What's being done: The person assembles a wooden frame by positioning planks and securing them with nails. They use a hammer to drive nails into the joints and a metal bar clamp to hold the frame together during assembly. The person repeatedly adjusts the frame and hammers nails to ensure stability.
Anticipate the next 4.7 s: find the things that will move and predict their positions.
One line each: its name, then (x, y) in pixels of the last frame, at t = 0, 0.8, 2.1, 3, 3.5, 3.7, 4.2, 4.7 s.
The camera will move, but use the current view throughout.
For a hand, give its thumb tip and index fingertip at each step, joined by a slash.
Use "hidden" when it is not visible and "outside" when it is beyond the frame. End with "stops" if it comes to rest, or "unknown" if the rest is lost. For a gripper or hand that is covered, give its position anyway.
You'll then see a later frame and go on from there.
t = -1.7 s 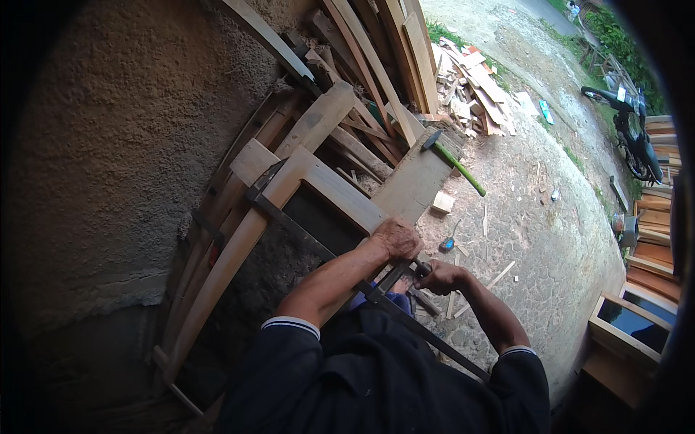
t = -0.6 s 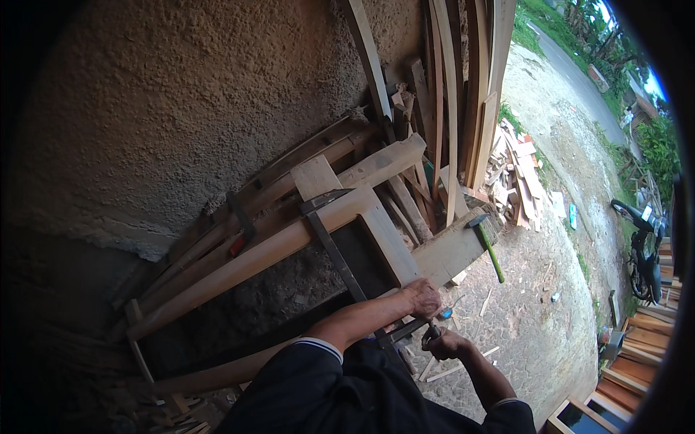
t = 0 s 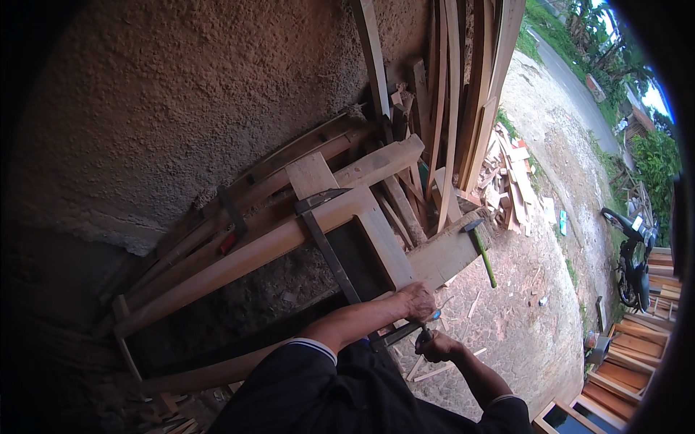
long metal bar clamp: (361, 309) (353, 308) (355, 319) (356, 330) (364, 322) stops
left hand: (421, 312)/(418, 311) (421, 314)/(415, 312) (422, 316)/(416, 315) (426, 319)/(421, 307) (397, 308)/(398, 271) (408, 307)/(401, 270) (365, 387)/(375, 376) (320, 368)/(320, 360)
right hand: (417, 350)/(419, 350) (415, 346)/(416, 347) (419, 341)/(420, 340) (413, 343)/(425, 323) (427, 361)/(442, 347) (414, 387)/(429, 375) (349, 408)/(352, 401) (359, 396)/(360, 394)

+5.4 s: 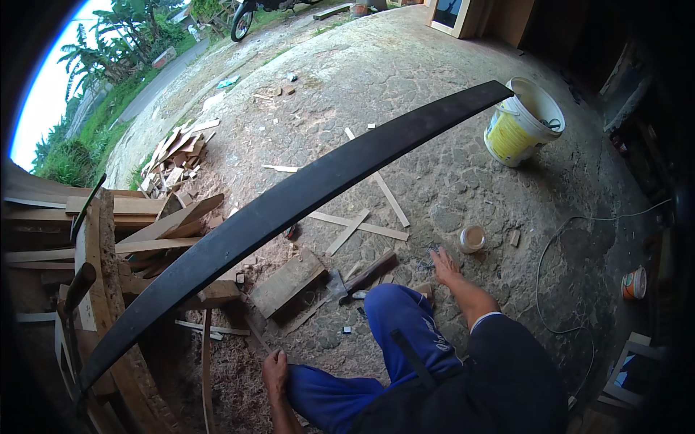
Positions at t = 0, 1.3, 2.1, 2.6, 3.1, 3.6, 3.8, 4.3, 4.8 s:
handful of small nails: hidden (441, 239) outside (106, 418) (72, 389) (80, 376) (84, 362) (93, 343) (92, 337)
left hand: (284, 353)/(283, 352) (302, 339)/(294, 333) (187, 390)/(192, 400) (117, 381)/(106, 375) (73, 383)/(73, 373) (76, 370)/(79, 365) (81, 357)/(84, 353) (89, 338)/(94, 341) (87, 331)/(93, 330)
right hand: (440, 271)/(433, 252) (433, 244)/(434, 242) outside unknown

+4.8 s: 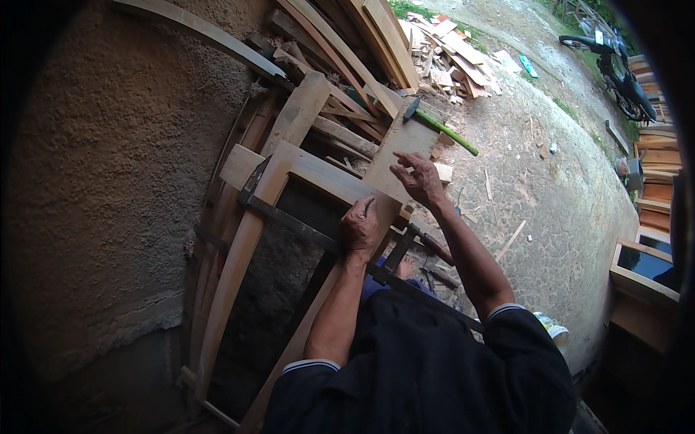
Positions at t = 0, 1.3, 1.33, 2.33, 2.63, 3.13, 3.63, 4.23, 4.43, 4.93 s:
green-handled hammer: (438, 126) (394, 211) (394, 210) (396, 200) (393, 199) (390, 207) (396, 204) (392, 205) (389, 209) (391, 210)
left hand: (372, 202)/(371, 199) (375, 202)/(374, 201) (375, 201)/(373, 200) (368, 153)/(359, 161) stops
right hand: (394, 169)/(395, 156) (420, 245)/(406, 211) (420, 244)/(406, 210) (421, 242)/(407, 207) (419, 239)/(407, 205) (420, 243)/(405, 209) stops

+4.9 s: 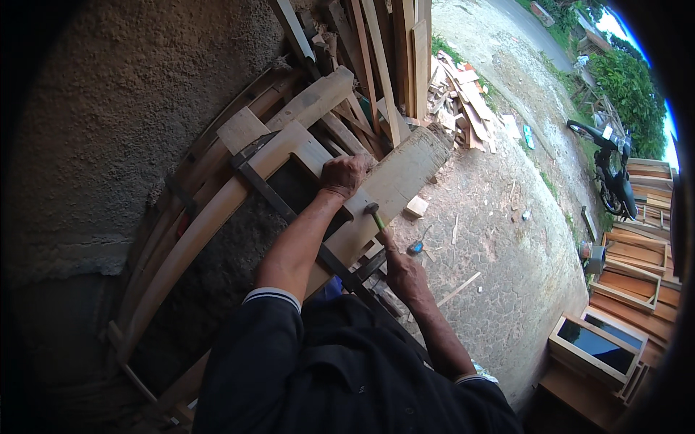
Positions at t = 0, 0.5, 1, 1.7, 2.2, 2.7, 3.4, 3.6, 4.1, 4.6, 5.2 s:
green-handled hammer: (379, 222) (405, 192) (382, 194) (386, 185) (382, 190) (404, 217) (375, 224) (373, 223) (375, 222) (375, 219) (371, 224)
left hand: (368, 160)/(358, 164) (387, 198)/(397, 218) (359, 209)/(377, 230) (360, 216)/(362, 215) (349, 212)/(349, 211) (352, 212)/(350, 209) (354, 212)/(353, 209) (355, 212)/(353, 210) (346, 163)/(344, 160) (353, 154)/(347, 156) (352, 154)/(347, 157)
right hand: (396, 260)/(390, 225) (389, 237)/(386, 220) (369, 239)/(371, 233) (368, 215)/(368, 217) (369, 222)/(372, 210) (390, 254)/(394, 234) (388, 266)/(386, 232) (389, 268)/(384, 231) (391, 266)/(386, 230) (397, 265)/(388, 227) (393, 267)/(385, 232)

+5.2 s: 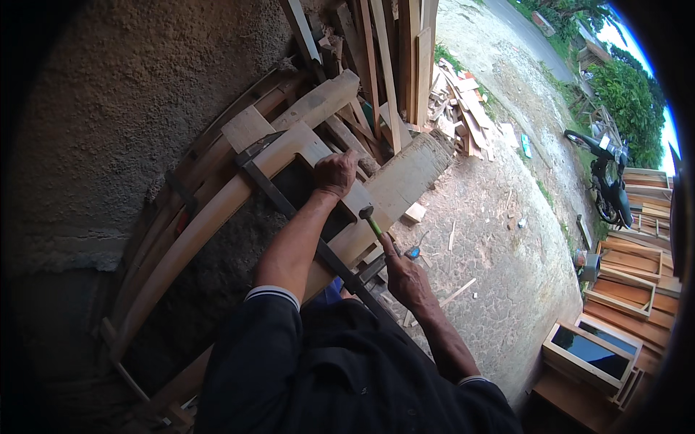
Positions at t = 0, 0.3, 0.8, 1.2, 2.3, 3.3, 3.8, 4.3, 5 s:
green-handled hammer: (375, 227) (377, 227) (384, 232) (378, 229) (398, 199) (407, 209) (420, 221) (384, 226) (384, 226)
left hand: (357, 157)/(351, 160) (356, 157)/(350, 160) (357, 157)/(351, 159) (356, 157)/(351, 160) (347, 213)/(369, 228) (358, 214)/(357, 212) (361, 214)/(359, 212) (362, 217)/(361, 213) (365, 169)/(359, 169)
right hand: (395, 269)/(388, 234) (397, 270)/(390, 237) (396, 269)/(390, 235) (397, 271)/(389, 237) (377, 232)/(376, 233) (390, 238)/(394, 221) (403, 255)/(411, 234) (397, 270)/(395, 237) (396, 271)/(395, 236)

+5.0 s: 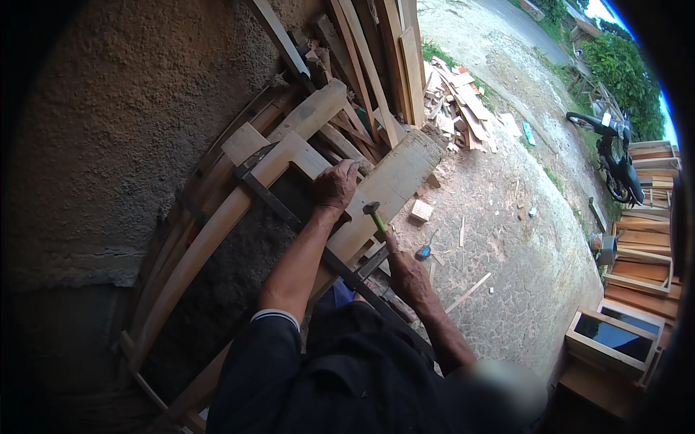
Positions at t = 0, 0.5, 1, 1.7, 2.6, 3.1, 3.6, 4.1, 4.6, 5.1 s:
green-handled hammer: (379, 222) (384, 219) (379, 225) (383, 225) (391, 220) (363, 171) (336, 165) (332, 157) (327, 149) (342, 152)
handful of small nails: hidden hidden hidden hidden hidden (340, 200) (322, 203) hidden hidden hidden
left hand: (357, 170)/(352, 171) (361, 164)/(354, 166) (361, 164)/(354, 167) (361, 164)/(354, 166) (359, 158)/(353, 161) (336, 191)/(335, 175) (310, 193)/(314, 179) (313, 188)/(314, 183) (302, 169)/(302, 171) (300, 153)/(300, 153)
right hand: (395, 266)/(389, 230) (397, 262)/(394, 227) (397, 265)/(391, 232) (397, 267)/(394, 234) (403, 261)/(395, 228) (352, 211)/(355, 202) (329, 199)/(333, 198) (325, 189)/(329, 189) (323, 179)/(323, 171) (334, 183)/(333, 171)

